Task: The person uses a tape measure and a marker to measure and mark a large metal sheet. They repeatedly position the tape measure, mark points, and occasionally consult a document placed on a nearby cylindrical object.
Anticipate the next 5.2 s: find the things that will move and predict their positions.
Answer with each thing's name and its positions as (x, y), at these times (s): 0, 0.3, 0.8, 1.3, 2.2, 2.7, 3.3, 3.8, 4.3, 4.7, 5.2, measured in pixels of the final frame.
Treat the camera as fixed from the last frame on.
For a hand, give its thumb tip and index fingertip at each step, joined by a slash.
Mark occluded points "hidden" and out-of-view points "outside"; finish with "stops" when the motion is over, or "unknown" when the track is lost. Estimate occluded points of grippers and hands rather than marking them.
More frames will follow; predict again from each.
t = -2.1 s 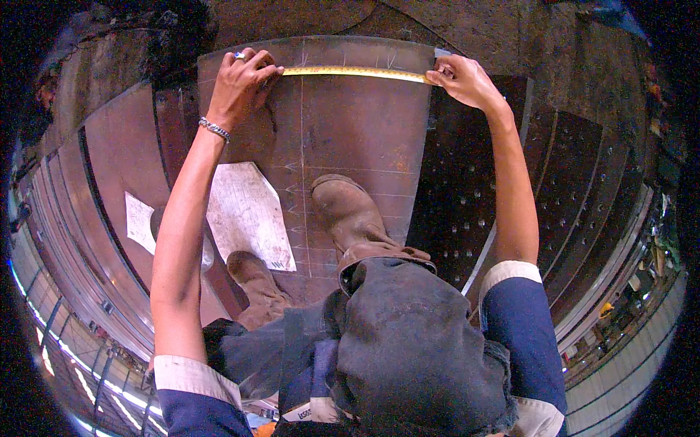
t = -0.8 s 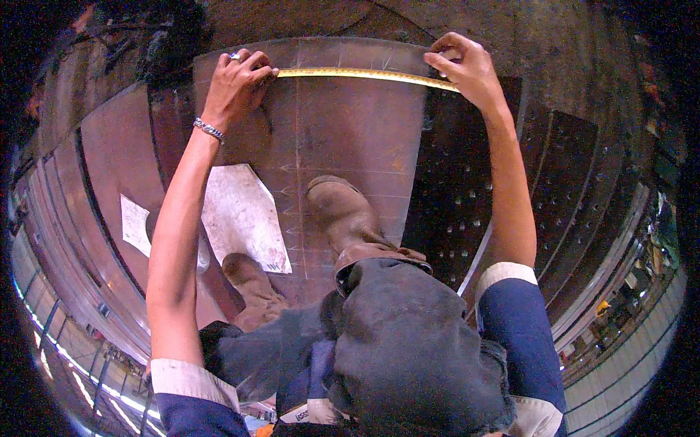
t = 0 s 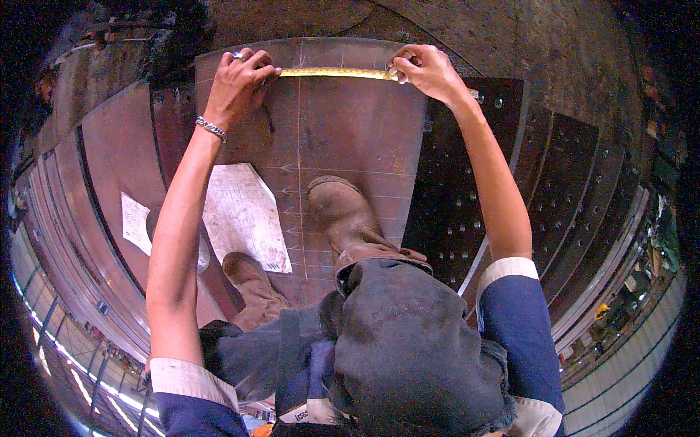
white chalk marker: (395, 69) (400, 68) (404, 69) stops
right hand: (396, 60)/(396, 65) (401, 58)/(399, 64) (403, 58)/(403, 65) (406, 57)/(406, 65) (409, 59)/(410, 67) (408, 58)/(409, 67) (408, 58)/(409, 66) (405, 57)/(409, 67) (405, 58)/(408, 66) (406, 58)/(409, 66) (406, 56)/(412, 61)

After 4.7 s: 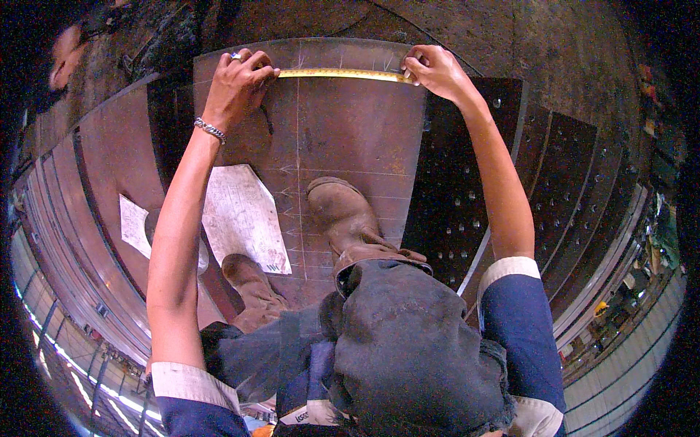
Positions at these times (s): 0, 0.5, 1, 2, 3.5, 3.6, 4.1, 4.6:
white chalk marker: (408, 72) (407, 73) (410, 73) (408, 72) (411, 71) (409, 71) (456, 56) (445, 76)
right hand: (405, 59)/(408, 67) (405, 57)/(410, 62) (405, 59)/(410, 66) (406, 60)/(408, 65) (407, 60)/(409, 71) (407, 60)/(409, 69) (459, 42)/(461, 40) (429, 74)/(436, 75)

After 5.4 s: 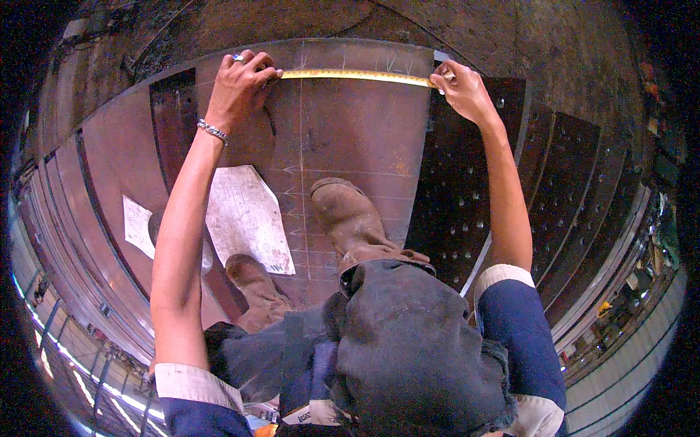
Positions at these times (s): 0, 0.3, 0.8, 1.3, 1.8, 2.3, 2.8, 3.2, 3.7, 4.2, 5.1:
yellow tape measure: (350, 74) (352, 74) (350, 74) (361, 70) (362, 71) (359, 71) (364, 74) (351, 81) (326, 78) (326, 77) (318, 82)
white chalk marker: (447, 75) (450, 77) (448, 74) (455, 75) (458, 75) (455, 73) (469, 74) (465, 99) (441, 89) (440, 90) (447, 75)
left hand: (265, 82)/(276, 71) (266, 80)/(275, 71) (266, 79)/(278, 70) (278, 74)/(277, 72) (280, 74)/(280, 70) (280, 72)/(280, 68) (274, 75)/(283, 67) (241, 86)/(252, 76) (213, 93)/(226, 80) (212, 91)/(227, 79) (219, 94)/(222, 84)
right hand: (432, 76)/(440, 76) (432, 75)/(440, 75) (434, 75)/(442, 75) (440, 73)/(445, 74) (443, 73)/(448, 76) (440, 73)/(445, 74) (454, 69)/(459, 70) (450, 86)/(454, 91) (425, 80)/(428, 83) (423, 82)/(430, 84) (420, 68)/(428, 68)

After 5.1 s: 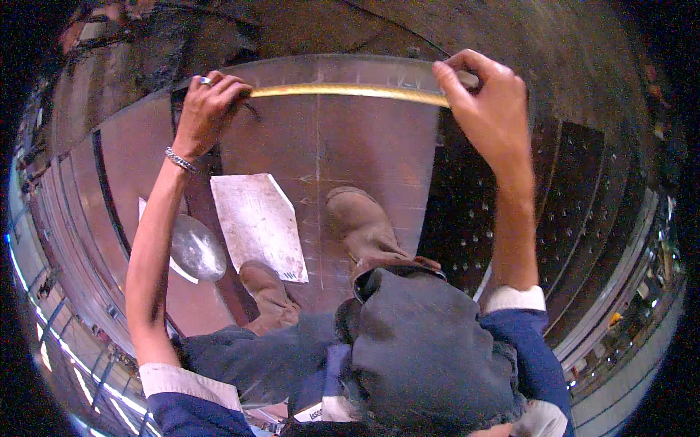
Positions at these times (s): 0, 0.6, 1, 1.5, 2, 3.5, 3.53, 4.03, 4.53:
yellow tape measure: (341, 88) (301, 71) (279, 62) (259, 60) stops
white chalk marker: (467, 80) (385, 54) (348, 48) (328, 47) (310, 46) stops
left hand: (244, 95)/(247, 86) (205, 79)/(206, 71) (215, 81)/(216, 76) (217, 72)/(218, 68) (220, 68)/(226, 63) (211, 73)/(225, 63) stops
right hand: (441, 72)/(448, 74) (144, 100)/(128, 89) (341, 46)/(337, 29) (321, 53)/(314, 44) (305, 58)/(298, 51) (298, 59)/(293, 53) stops

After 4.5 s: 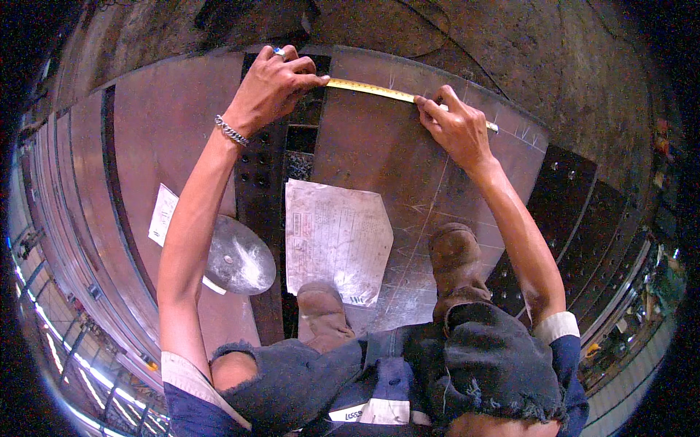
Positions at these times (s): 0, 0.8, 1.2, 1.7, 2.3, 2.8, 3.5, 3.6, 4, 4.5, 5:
white chalk marker: (442, 108) (442, 109) (426, 107) hidden hidden hidden hidden (419, 106) (430, 73) (391, 70) (389, 78)
right hand: (426, 111)/(424, 103) (426, 111)/(425, 103) (423, 109)/(425, 100) (422, 111)/(420, 101) (421, 112)/(418, 99) (419, 112)/(417, 100) (419, 111)/(420, 101) (419, 110)/(421, 99) (428, 77)/(428, 67) (390, 60)/(392, 64) (386, 63)/(392, 71)

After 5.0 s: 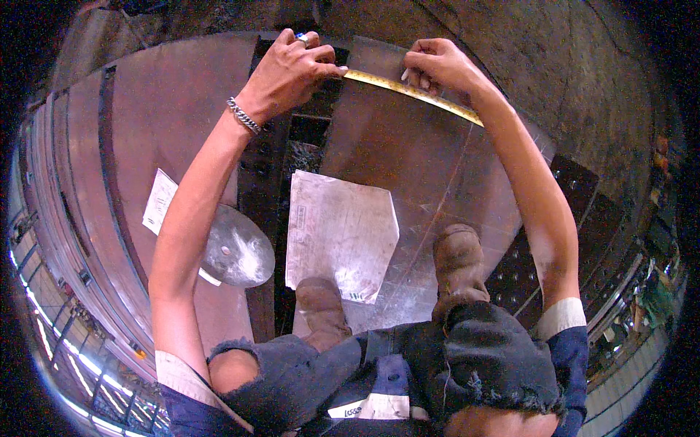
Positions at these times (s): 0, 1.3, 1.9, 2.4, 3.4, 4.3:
yellow tape measure: (398, 87) (371, 81) stops
left hand: (312, 76)/(343, 69) (327, 72)/(330, 59) (342, 72)/(333, 63) (345, 74)/(331, 57) (341, 72)/(330, 61) (343, 72)/(334, 53)
right hand: (405, 59)/(409, 68) (436, 124)/(420, 92) (437, 117)/(419, 94) (434, 116)/(420, 93) (433, 118)/(420, 95) (391, 59)/(397, 66)

